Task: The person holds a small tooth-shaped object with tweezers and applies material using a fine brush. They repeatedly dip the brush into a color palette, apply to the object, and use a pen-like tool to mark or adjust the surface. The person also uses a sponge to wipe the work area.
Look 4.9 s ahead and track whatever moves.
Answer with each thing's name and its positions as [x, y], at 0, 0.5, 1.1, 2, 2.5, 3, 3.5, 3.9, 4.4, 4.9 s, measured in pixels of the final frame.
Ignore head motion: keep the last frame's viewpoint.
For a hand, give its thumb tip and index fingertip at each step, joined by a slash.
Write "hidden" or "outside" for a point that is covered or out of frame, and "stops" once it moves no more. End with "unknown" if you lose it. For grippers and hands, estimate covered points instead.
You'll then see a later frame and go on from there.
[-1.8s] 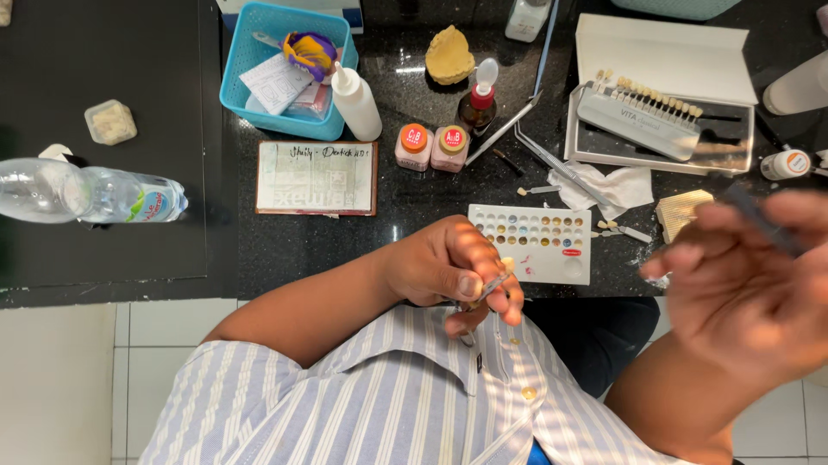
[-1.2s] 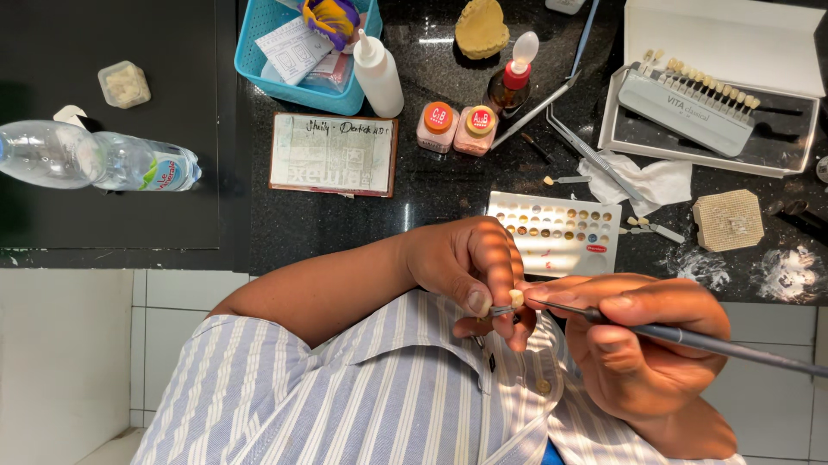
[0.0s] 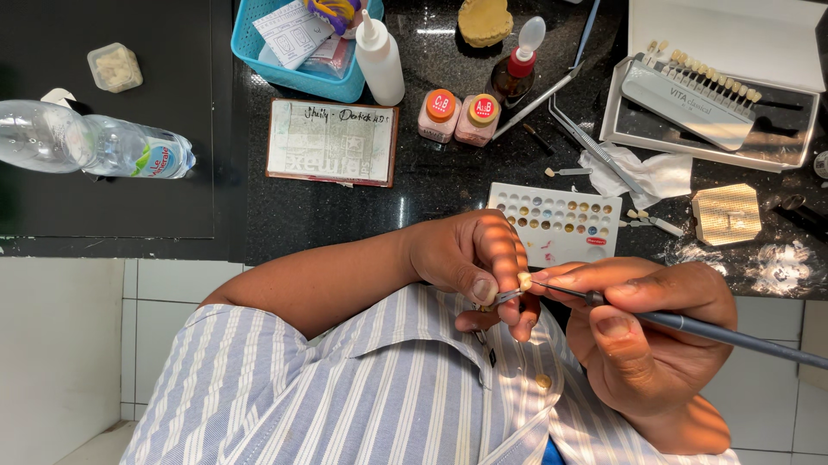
grey-handled fine brush: [686, 324] [682, 324] [682, 324] [686, 329] [686, 331] [687, 328] [701, 313] [700, 335] [697, 345] [743, 345]
curved metal tweezers: [495, 302] [496, 302] [496, 304] [498, 308] [498, 308] [499, 309] [502, 310] [506, 309] [505, 310] [539, 280]
small ivory tooth crown: [524, 280] [526, 282] [527, 284] [530, 290] [530, 292] [531, 292] [535, 295] [542, 295] [543, 296] [571, 255]
left hand: [485, 291]/[501, 295] [486, 292]/[498, 314] [488, 296]/[500, 312] [489, 298]/[502, 302] [490, 300]/[503, 305] [490, 300]/[503, 305] [492, 301]/[496, 307] [495, 300]/[505, 307] [497, 301]/[502, 311] [522, 276]/[548, 279]
right hand: [614, 314]/[623, 292] [615, 313]/[626, 287] [617, 314]/[626, 289] [627, 318]/[634, 294] [630, 320]/[633, 299] [628, 317]/[634, 300] [645, 308]/[649, 288] [632, 314]/[651, 302] [630, 328]/[650, 308] [681, 319]/[717, 297]

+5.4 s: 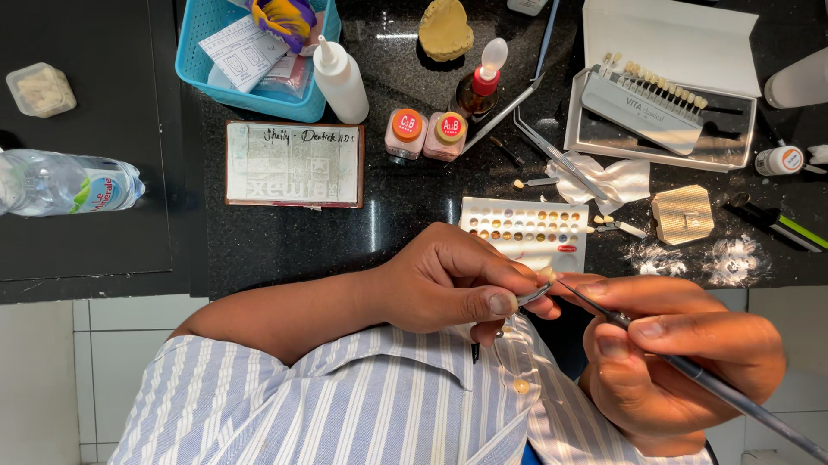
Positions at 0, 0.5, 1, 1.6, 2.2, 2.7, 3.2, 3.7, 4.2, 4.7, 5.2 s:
grey-handled fine brush: [692, 371] [682, 379] [660, 381] [642, 383] [639, 384] [639, 381] [651, 381] [634, 389] [627, 389] [693, 362] [651, 287]
curved metal tweezers: [520, 301] [520, 302] [519, 296] [520, 296] [521, 296] [522, 296] [520, 298] [519, 299] [520, 299] [518, 297] [497, 282]
small ivory tooth crown: [546, 274] [547, 277] [545, 277] [546, 277] [546, 277] [547, 277] [545, 281] [545, 282] [545, 282] [541, 279] [501, 262]
right hand: [613, 329]/[654, 321] [606, 331]/[645, 314] [586, 342]/[638, 325] [571, 340]/[619, 335] [568, 353]/[610, 338] [573, 360]/[619, 342] [584, 357]/[632, 343] [564, 361]/[612, 340] [561, 363]/[615, 343] [628, 328]/[670, 312] [610, 236]/[620, 239]

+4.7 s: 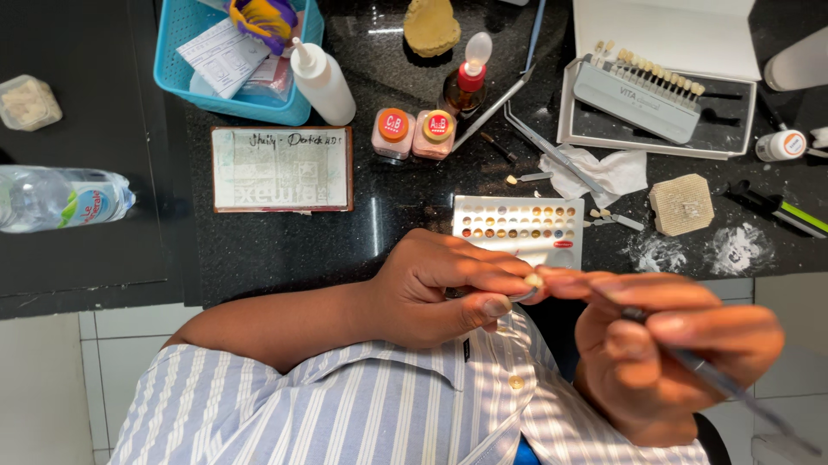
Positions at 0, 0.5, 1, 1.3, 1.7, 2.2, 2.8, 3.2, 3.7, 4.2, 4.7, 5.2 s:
grey-handled fine brush: [692, 362] [650, 282] [647, 251] [682, 241] [717, 276] [647, 365] [614, 336] [609, 334] [608, 339] [607, 339] [605, 340] [602, 348]
curved metal tweezers: [511, 300] [489, 285] [490, 284] [492, 284] [498, 274] [507, 265] [507, 245] stops
small ivory tooth crown: [534, 280] [492, 264] [492, 263] [496, 262] [507, 251] [520, 242] [519, 215] [523, 219] [524, 223] [525, 225] [526, 227] [527, 232]
left hand: [497, 308]/[524, 292] [480, 291]/[504, 280] [478, 292]/[503, 280] [479, 290]/[506, 273] [481, 282]/[510, 262] [499, 276]/[521, 256] [496, 257]/[520, 242] [498, 260]/[521, 243] [499, 263]/[520, 245] [501, 264]/[522, 246] [503, 263]/[519, 245] [495, 259]/[507, 239]
right hand: [625, 328]/[667, 311] [608, 230]/[618, 233] [624, 215]/[631, 210] [639, 201]/[653, 207] [667, 227]/[673, 239] [581, 320]/[629, 311] [552, 279]/[598, 275] [547, 280]/[595, 279] [547, 284]/[593, 282] [544, 287]/[587, 285] [543, 285]/[584, 285] [544, 302]/[584, 298]

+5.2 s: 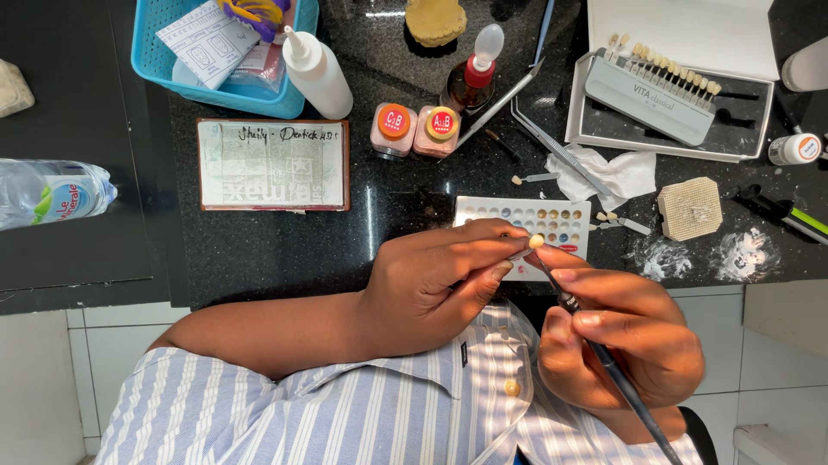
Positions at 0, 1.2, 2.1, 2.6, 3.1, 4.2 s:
grey-handled fine brush: [611, 367] [609, 366] [609, 363] [609, 374] [623, 379] [688, 390]
curved metal tweezers: [512, 258] [515, 258] [515, 258] [518, 262] [515, 274] [508, 342]
small ivory tooth crown: [536, 242] [541, 243] [542, 245] [544, 256] [537, 257] [535, 320]
left hand: [500, 268]/[514, 248] [502, 270]/[513, 252] [502, 270]/[519, 245] [500, 277]/[525, 242] [502, 285]/[519, 260] [490, 339]/[511, 345]
right hand: [551, 315]/[594, 313] [553, 309]/[595, 310] [552, 316]/[595, 309] [562, 331]/[615, 327] [568, 340]/[622, 335] [622, 355]/[657, 336]

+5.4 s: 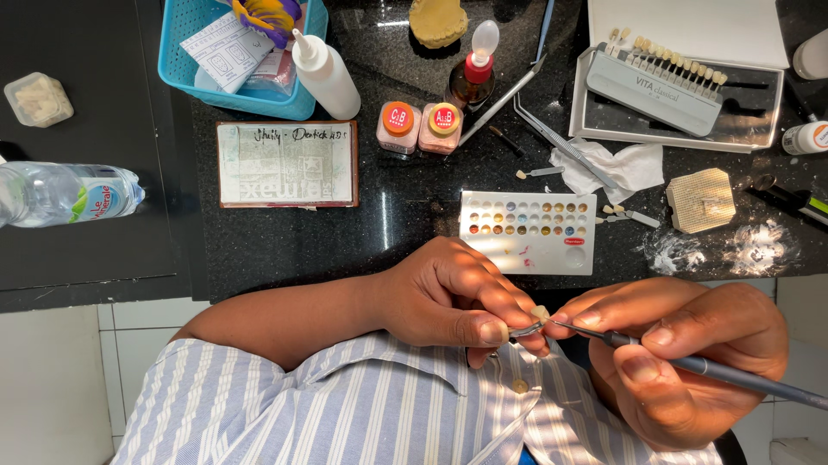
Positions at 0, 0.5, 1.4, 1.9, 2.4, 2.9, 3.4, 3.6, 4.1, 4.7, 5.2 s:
grey-handled fine brush: [693, 366] [691, 368] [690, 365] [694, 376] [693, 369] [691, 366] [691, 365] [692, 364] [693, 380] [693, 382] [688, 395]
right hand: [641, 344]/[660, 325] [635, 344]/[666, 324] [634, 346]/[660, 324] [644, 356]/[671, 330] [636, 354]/[659, 330] [634, 341]/[660, 323] [633, 346]/[658, 328] [634, 348]/[659, 330] [621, 357]/[652, 332] [620, 350]/[653, 333] [609, 358]/[652, 341]

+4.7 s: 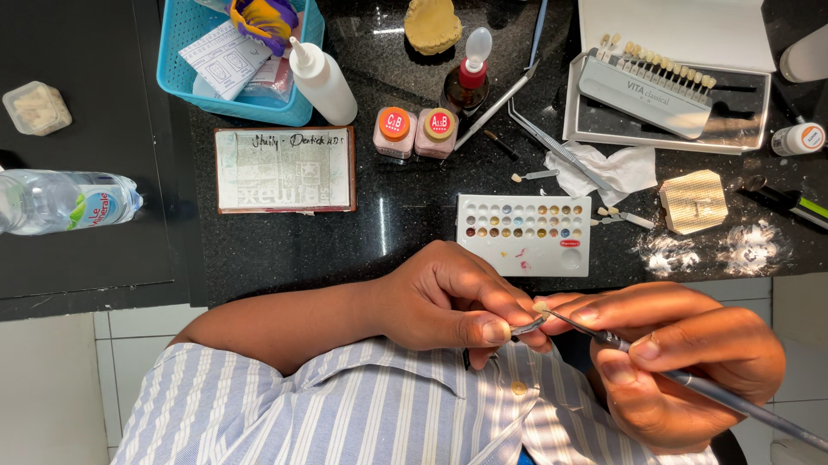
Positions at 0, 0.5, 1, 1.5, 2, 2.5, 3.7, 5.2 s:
grey-handled fine brush: [688, 380] [683, 393] [643, 396] [643, 392] [647, 396] [649, 398] [674, 400] [693, 381]
small ivory tooth crown: [541, 307] [542, 310] [542, 306] [543, 307] [543, 308] [542, 312] [539, 317] [540, 328]
right hand: [616, 350]/[648, 332] [606, 358]/[647, 340] [594, 388]/[638, 376] [594, 373]/[645, 365] [597, 385]/[644, 366] [602, 381]/[653, 368] [610, 367]/[648, 348] [635, 370]/[658, 346]

